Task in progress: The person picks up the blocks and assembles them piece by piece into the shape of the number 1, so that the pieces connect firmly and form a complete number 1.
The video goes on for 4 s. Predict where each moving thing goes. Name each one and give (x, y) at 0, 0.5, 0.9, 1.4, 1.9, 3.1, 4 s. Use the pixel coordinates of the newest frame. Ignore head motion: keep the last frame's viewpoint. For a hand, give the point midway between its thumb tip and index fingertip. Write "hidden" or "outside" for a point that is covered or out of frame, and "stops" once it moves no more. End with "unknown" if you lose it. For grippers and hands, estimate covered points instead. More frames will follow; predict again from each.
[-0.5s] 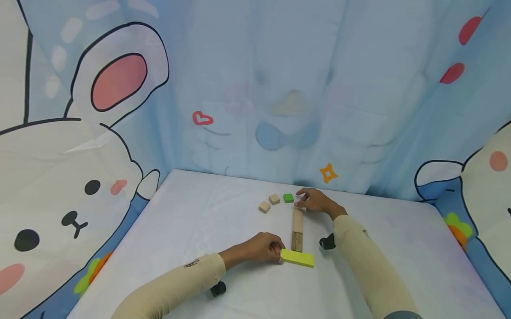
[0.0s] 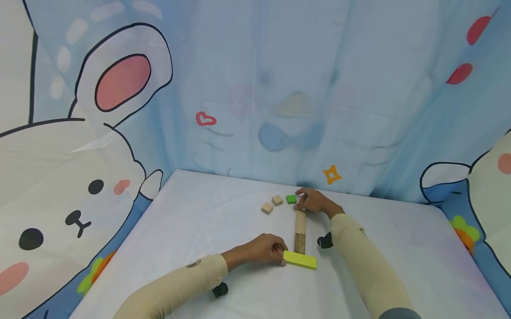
small green block: (291, 198) (291, 199) (291, 199) (292, 200) (294, 200) (302, 202) (306, 203)
right hand: (309, 199) (305, 199) (306, 199) (306, 200) (308, 200) (316, 201) (320, 203)

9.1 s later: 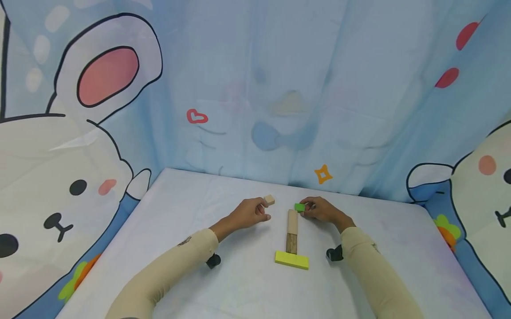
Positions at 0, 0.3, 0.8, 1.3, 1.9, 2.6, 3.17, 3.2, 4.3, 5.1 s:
small natural wood cube: (269, 199) (269, 199) (269, 199) (269, 198) (269, 200) (270, 199) (272, 199) (272, 199) (278, 201) (283, 201)
left hand: (283, 210) (284, 202) (282, 195) (283, 197) (282, 201) (283, 200) (285, 199) (285, 199) (291, 201) (296, 203)

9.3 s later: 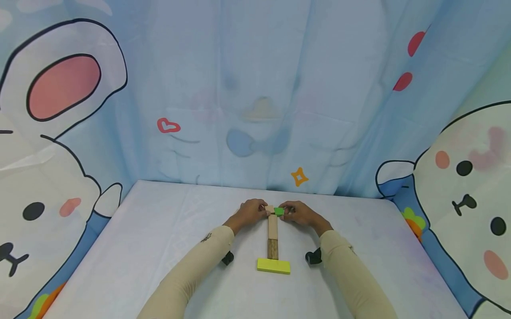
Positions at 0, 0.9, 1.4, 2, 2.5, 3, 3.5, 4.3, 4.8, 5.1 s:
left hand: (282, 208) (278, 200) (265, 199) (255, 204) (252, 209) (252, 213) stops

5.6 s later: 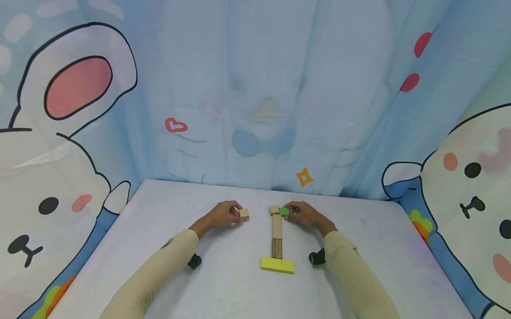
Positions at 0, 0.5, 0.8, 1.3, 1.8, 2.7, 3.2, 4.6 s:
small natural wood cube: (244, 214) (248, 212) (251, 211) (254, 210) (256, 211) stops
left hand: (257, 213) (260, 211) (263, 210) (266, 210) (268, 211) stops

